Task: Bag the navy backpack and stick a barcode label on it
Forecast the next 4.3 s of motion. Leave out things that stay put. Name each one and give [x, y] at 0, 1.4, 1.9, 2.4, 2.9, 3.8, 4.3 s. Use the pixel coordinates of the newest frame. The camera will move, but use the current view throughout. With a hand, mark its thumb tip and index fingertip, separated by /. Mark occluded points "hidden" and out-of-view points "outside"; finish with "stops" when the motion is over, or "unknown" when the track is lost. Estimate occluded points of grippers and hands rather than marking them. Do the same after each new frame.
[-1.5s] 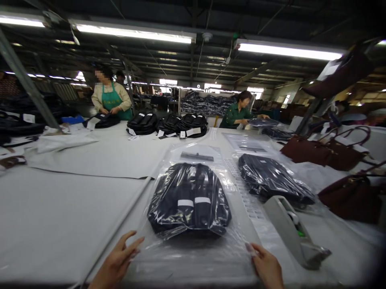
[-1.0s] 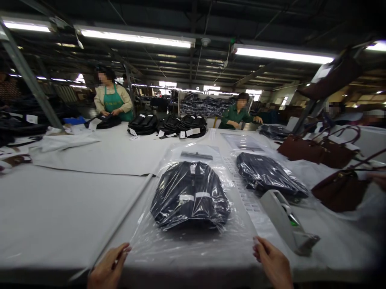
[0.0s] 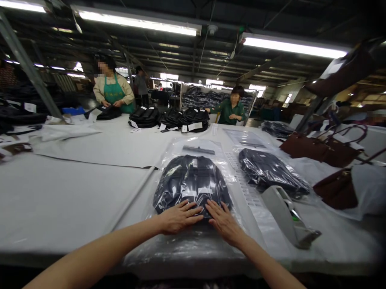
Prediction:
left hand: [189, 228]/[204, 218] [192, 232]/[203, 226] [191, 224]/[199, 220] [192, 228]/[205, 225] stops
right hand: [211, 219]/[205, 206] [210, 220]/[205, 211] [196, 224]/[192, 208] [209, 228]/[204, 212] [216, 236]/[210, 235] [222, 251]/[211, 244] [214, 222]/[206, 222]

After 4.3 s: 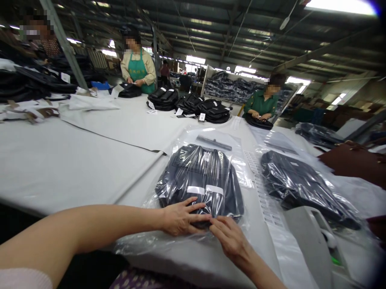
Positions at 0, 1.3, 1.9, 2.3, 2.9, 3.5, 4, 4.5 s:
clear plastic bag: [199, 193] [199, 190] [202, 185] stops
left hand: [189, 233]/[204, 233] [181, 246]/[186, 231] [191, 198]/[187, 211] [190, 195]/[187, 205] [191, 194]/[188, 205] [197, 193]/[191, 205] [143, 210]/[161, 189] [149, 198]/[152, 206]
right hand: [219, 232]/[209, 230] [217, 218]/[212, 213] [220, 215]/[216, 214] [219, 207]/[224, 214] [220, 197]/[216, 189] [192, 202]/[194, 207] [195, 199]/[196, 206] [195, 199]/[195, 205]

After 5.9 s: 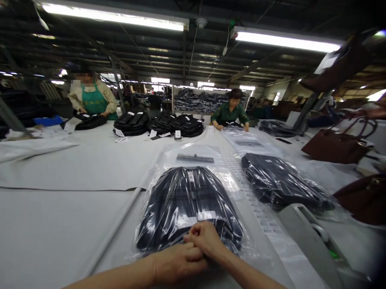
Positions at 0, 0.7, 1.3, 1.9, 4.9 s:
left hand: [196, 274]/[208, 267] [199, 267]/[213, 255] [195, 267]/[210, 254] [194, 265]/[212, 254] unknown
right hand: [186, 237]/[189, 241] [256, 267]/[252, 252] [252, 232]/[250, 240] [268, 236]/[265, 230] outside

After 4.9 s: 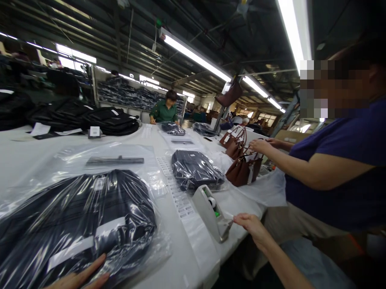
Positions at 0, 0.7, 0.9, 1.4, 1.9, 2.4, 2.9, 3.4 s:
clear plastic bag: hidden [80, 240] [76, 243] [59, 252] [70, 245] [63, 248] [60, 249] [70, 248]
strip of clear tape: [230, 222] [187, 235] [162, 242] [97, 262] [103, 254] [98, 249] hidden hidden

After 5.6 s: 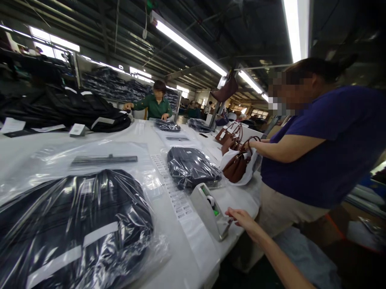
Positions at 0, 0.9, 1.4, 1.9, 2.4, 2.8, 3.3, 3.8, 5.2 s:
clear plastic bag: hidden hidden hidden [59, 266] [23, 282] [36, 276] [13, 281] [30, 262] [67, 240]
strip of clear tape: hidden [229, 214] [232, 241] [169, 265] outside outside outside hidden hidden
right hand: [229, 208]/[226, 214] [235, 216]/[237, 223] [231, 235]/[230, 241] unknown

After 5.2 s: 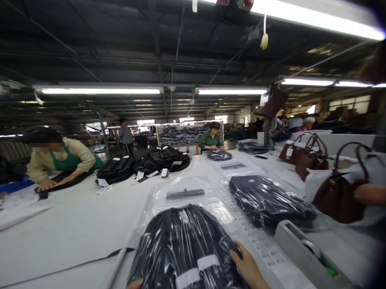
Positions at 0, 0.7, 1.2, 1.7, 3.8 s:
navy backpack: [184, 255] outside outside outside outside
clear plastic bag: [184, 255] outside outside outside outside
right hand: [232, 249]/[233, 242] [236, 252]/[217, 263] [225, 269]/[229, 266] [236, 248]/[242, 233] outside

